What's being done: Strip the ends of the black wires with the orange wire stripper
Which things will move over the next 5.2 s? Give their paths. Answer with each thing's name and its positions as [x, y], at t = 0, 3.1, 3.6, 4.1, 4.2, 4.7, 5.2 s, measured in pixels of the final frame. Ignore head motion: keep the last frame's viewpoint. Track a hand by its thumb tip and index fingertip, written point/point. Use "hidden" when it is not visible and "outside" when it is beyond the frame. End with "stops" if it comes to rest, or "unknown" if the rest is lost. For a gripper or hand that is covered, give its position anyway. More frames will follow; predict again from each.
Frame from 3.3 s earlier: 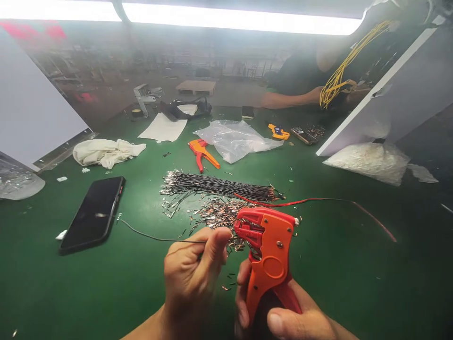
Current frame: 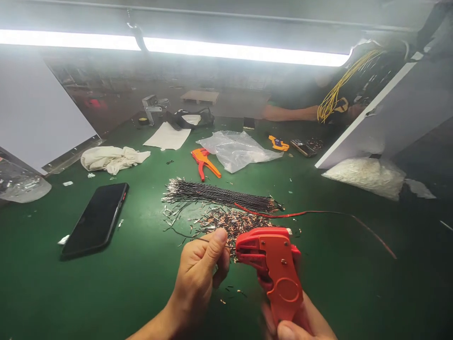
orange and red wire stripper: [285, 283] hidden hidden hidden [300, 252] [297, 254] [282, 255]
black wire with metal terminal: [191, 238] [173, 237] [180, 233] [163, 249] [169, 245] [182, 242] [182, 247]
left hand: [227, 228]/[221, 278] [258, 260]/[250, 259] [235, 230]/[242, 227] [230, 225]/[229, 252] [233, 231]/[230, 256] [241, 237]/[237, 267] [243, 241]/[240, 267]

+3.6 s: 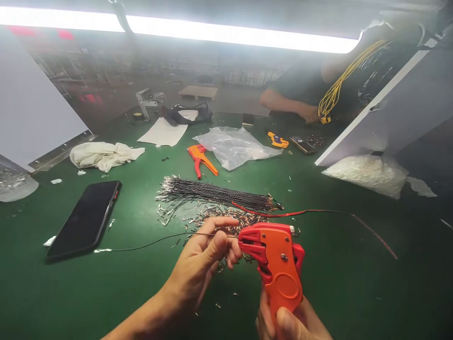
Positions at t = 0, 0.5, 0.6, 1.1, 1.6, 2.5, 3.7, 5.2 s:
orange and red wire stripper: hidden hidden [299, 256] [296, 259] [280, 259] [283, 248] [296, 229] [281, 232]
black wire with metal terminal: [170, 236] [151, 254] [158, 250] [173, 246] [173, 250] [156, 265] [154, 280] [255, 275]
left hand: [229, 234]/[238, 228] [224, 227]/[223, 256] [227, 233]/[225, 260] [236, 240]/[232, 272] [239, 243]/[235, 271] [223, 230]/[221, 255] [224, 239]/[227, 268] [244, 283]/[249, 324]

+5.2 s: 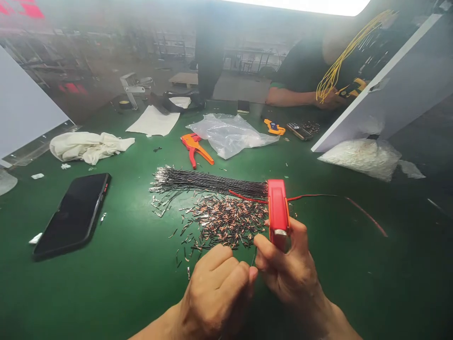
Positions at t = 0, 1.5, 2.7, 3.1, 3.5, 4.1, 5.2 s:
orange and red wire stripper: [279, 217] [287, 211] [290, 235] [270, 247] [277, 239] [283, 245] [259, 248]
black wire with metal terminal: [253, 260] [182, 316] [168, 269] [169, 272] [177, 278] [164, 281] hidden
left hand: [243, 268]/[249, 307] [230, 253]/[240, 267] [235, 233]/[230, 266] [241, 233]/[253, 247] [241, 241]/[242, 267] [219, 232]/[219, 264] [228, 264]/[231, 305]
right hand: [263, 249]/[249, 241] [273, 244]/[265, 226] [303, 290]/[265, 253] [285, 300]/[243, 277] [286, 283]/[247, 247] [285, 296]/[250, 266] [257, 296]/[238, 275]

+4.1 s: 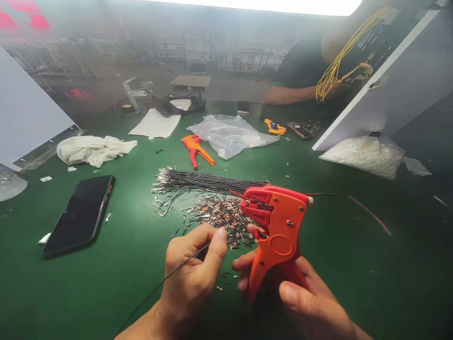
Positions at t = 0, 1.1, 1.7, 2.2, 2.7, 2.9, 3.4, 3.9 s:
orange and red wire stripper: [282, 243] [259, 246] [261, 251] [265, 242] [290, 230] [283, 231] [285, 239] hidden
black wire with metal terminal: [166, 278] hidden [242, 263] [244, 252] [195, 257] [193, 227] [146, 209] [158, 217]
left hand: [220, 230]/[219, 262] [228, 261]/[232, 301] [232, 269]/[229, 309] [232, 260]/[232, 296] [246, 242]/[236, 273] [243, 229]/[233, 257] [203, 194]/[207, 218] [209, 200]/[214, 227]
right hand: [284, 291]/[250, 263] [256, 293]/[239, 273] [257, 283]/[243, 283] [264, 268]/[249, 282] [297, 261]/[265, 243] [290, 266]/[256, 249] [296, 290]/[256, 264] unknown

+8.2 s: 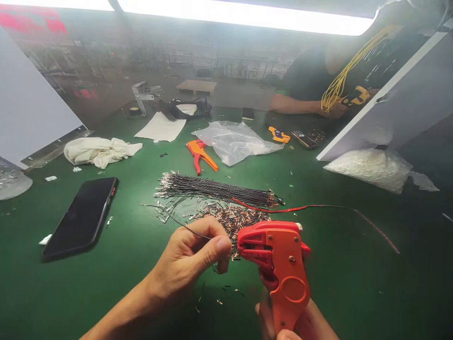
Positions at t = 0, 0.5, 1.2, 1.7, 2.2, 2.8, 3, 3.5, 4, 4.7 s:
orange and red wire stripper: hidden hidden [327, 232] [307, 259] [276, 257] [254, 253] [253, 252] [275, 231] [292, 262] [299, 256]
black wire with metal terminal: [185, 227] [190, 228] [191, 241] [201, 249] [195, 273] [195, 284] [195, 284] [198, 302] [187, 270] [149, 266]
left hand: [228, 237]/[221, 258] [229, 231]/[222, 264] [242, 241]/[232, 269] [256, 266]/[238, 290] [258, 276]/[244, 307] [249, 274]/[259, 294] [249, 272]/[251, 298] [242, 262]/[231, 293] [241, 253]/[239, 286] [214, 231]/[216, 274]

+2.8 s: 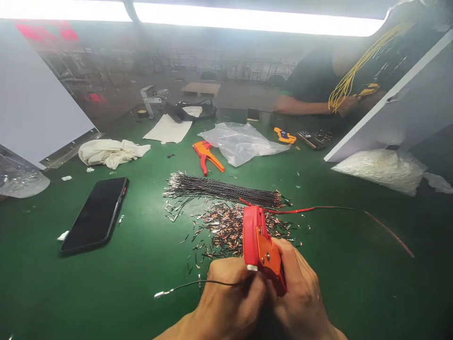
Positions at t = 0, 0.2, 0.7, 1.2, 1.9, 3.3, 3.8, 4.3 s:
orange and red wire stripper: [263, 252] [262, 251] [283, 231] [302, 261] [310, 254] [278, 265] [272, 269] [277, 271]
black wire with metal terminal: [205, 280] [205, 280] [209, 298] [198, 267] [164, 261] [185, 298] hidden hidden
left hand: [259, 272]/[269, 293] [258, 270]/[260, 296] [252, 261]/[242, 290] [251, 251]/[248, 284] [225, 229]/[227, 270] [235, 247]/[229, 290] [242, 273]/[239, 322] [259, 288]/[241, 332]
right hand: [261, 265]/[265, 244] [260, 263]/[263, 244] [283, 246]/[281, 226] [279, 295]/[262, 264] [296, 299]/[269, 264] [278, 326]/[250, 295] [269, 324]/[253, 318] [267, 321]/[258, 317]

